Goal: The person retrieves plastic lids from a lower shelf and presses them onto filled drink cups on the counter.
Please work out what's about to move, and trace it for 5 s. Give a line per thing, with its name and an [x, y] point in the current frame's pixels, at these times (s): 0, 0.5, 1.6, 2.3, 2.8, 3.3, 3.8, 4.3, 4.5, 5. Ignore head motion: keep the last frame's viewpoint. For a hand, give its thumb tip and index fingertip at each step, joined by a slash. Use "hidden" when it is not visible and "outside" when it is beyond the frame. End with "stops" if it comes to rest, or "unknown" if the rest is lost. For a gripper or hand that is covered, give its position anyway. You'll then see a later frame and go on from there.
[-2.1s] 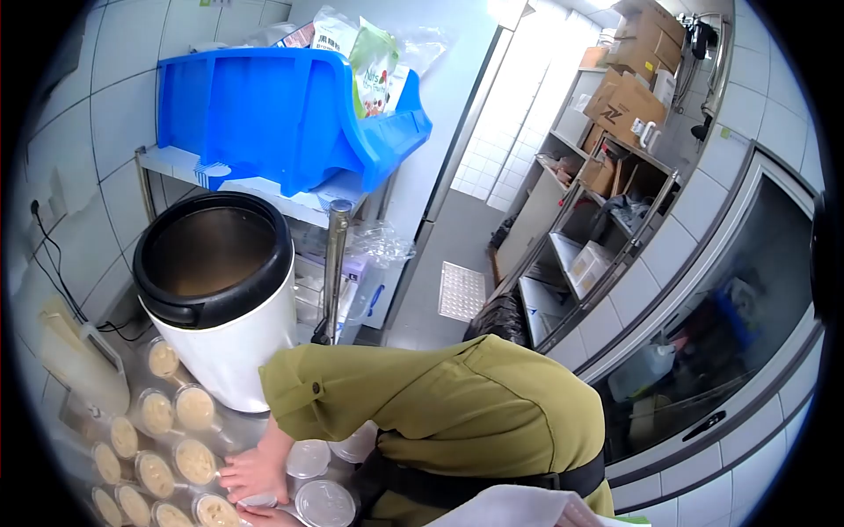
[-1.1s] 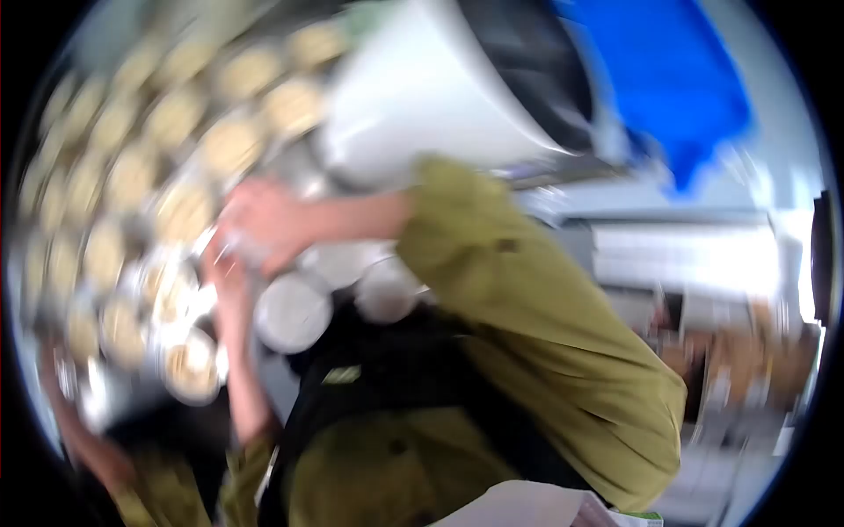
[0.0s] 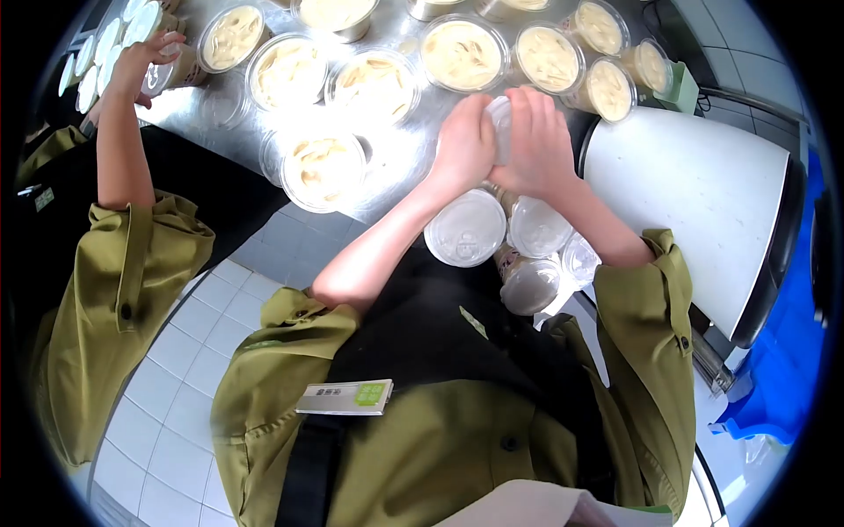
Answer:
filled drink cup with lid: [500, 129] [499, 131] [499, 135] [510, 123] [522, 125] [523, 122] [540, 119] [558, 122] stops
left hand: [484, 118]/[490, 105] [484, 110]/[490, 105] [486, 120]/[493, 113] [494, 104]/[491, 115] [503, 127]/[498, 130] [509, 117]/[502, 125] [524, 125]/[518, 126] [537, 125]/[535, 120] [527, 113]/[527, 110] [478, 340]/[484, 332]
right hand: [489, 152]/[509, 89] [493, 150]/[509, 89] [496, 161]/[501, 96] [494, 157]/[520, 88] [496, 163]/[558, 103] [503, 169]/[553, 99] [514, 158]/[560, 104] [531, 157]/[581, 97] [530, 156]/[584, 93] [535, 363]/[527, 355]

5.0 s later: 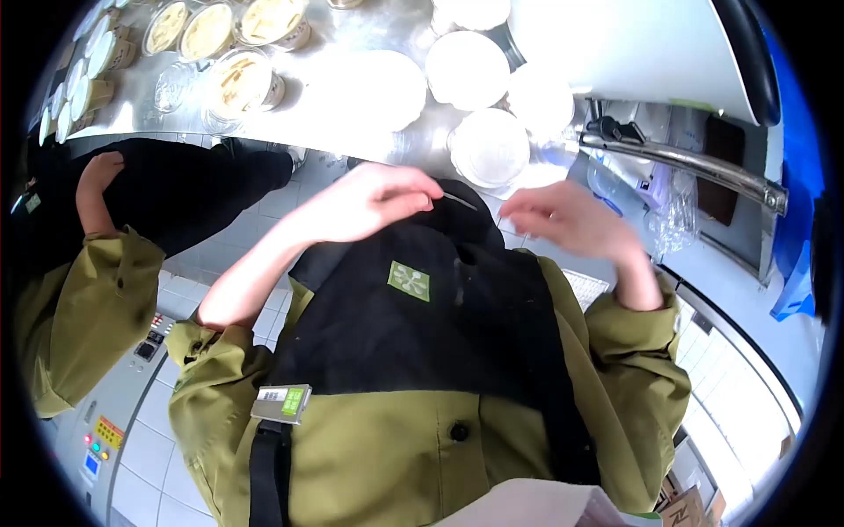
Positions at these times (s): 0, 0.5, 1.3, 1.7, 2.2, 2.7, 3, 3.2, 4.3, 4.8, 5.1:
white round paper liner: hidden hidden [411, 190] [389, 200] [244, 75] [245, 72] [245, 70] [249, 71] [296, 75] [300, 72] [292, 68]
clear plastic lid: hidden [560, 149] hidden hidden hidden hidden hidden hidden [562, 130] [454, 27] outside
left hand: [425, 203]/[436, 199] [416, 230]/[416, 227] [376, 211]/[383, 203] [353, 200]/[352, 194] [211, 102]/[215, 103] [222, 99]/[226, 104] [215, 95]/[226, 94] [217, 99]/[228, 93] [258, 88]/[270, 85] [256, 93]/[267, 95] [272, 94]/[281, 97]
right hand: [516, 221]/[505, 218] [456, 255]/[444, 241] [516, 172]/[506, 156] [528, 178]/[521, 161] [528, 144]/[522, 127] [518, 164]/[512, 147] [515, 168]/[512, 151] [523, 174]/[519, 159] [539, 150]/[590, 120] [457, 83]/outside [323, 42]/outside

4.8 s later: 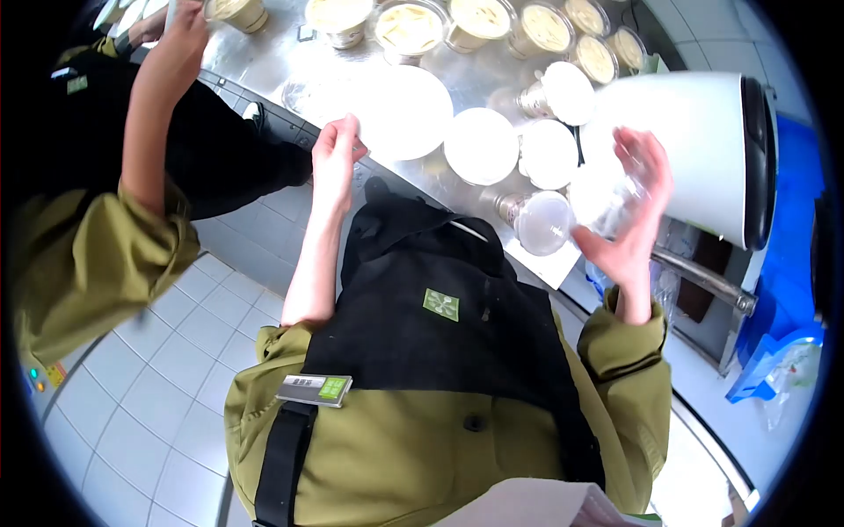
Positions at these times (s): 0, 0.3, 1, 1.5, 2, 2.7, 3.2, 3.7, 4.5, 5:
white round paper liner: [404, 113] [401, 108] [393, 99] [384, 104] [380, 109] [381, 111] [373, 112] hidden hidden hidden
clear plastic lid: [607, 195] [486, 71] [455, 79] [378, 105] [379, 110] stops
left hand: [353, 116]/[359, 121] [369, 125]/[376, 131] [351, 108]/[361, 117] [358, 116]/[365, 122] [354, 117]/[363, 123] [352, 117]/[364, 122] [360, 119]/[359, 115] [359, 119]/[361, 112] [354, 108]/[359, 106] [357, 100]/[362, 101]
right hand: [573, 217]/[645, 129] [475, 122]/[478, 11] [452, 110]/[442, 16] [397, 133]/[353, 72] [397, 139]/[355, 80] [404, 142]/[355, 88] [406, 141]/[352, 88] [401, 140]/[350, 85] stops

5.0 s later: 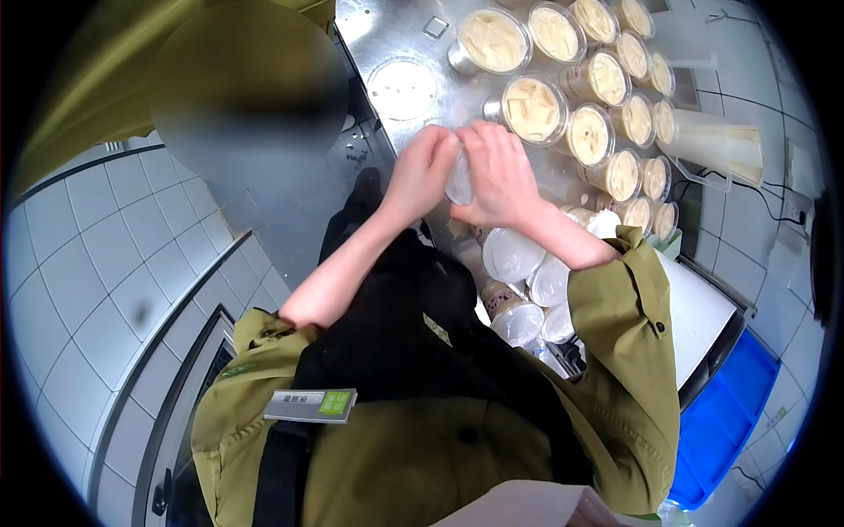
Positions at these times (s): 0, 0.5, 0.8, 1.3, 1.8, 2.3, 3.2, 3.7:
left hand: [449, 143]/[450, 144] [449, 138]/[456, 140] [445, 143]/[451, 140] [442, 158]/[444, 151] [439, 161]/[441, 149] [439, 170]/[440, 153] [442, 159]/[447, 148] [443, 168]/[446, 148]

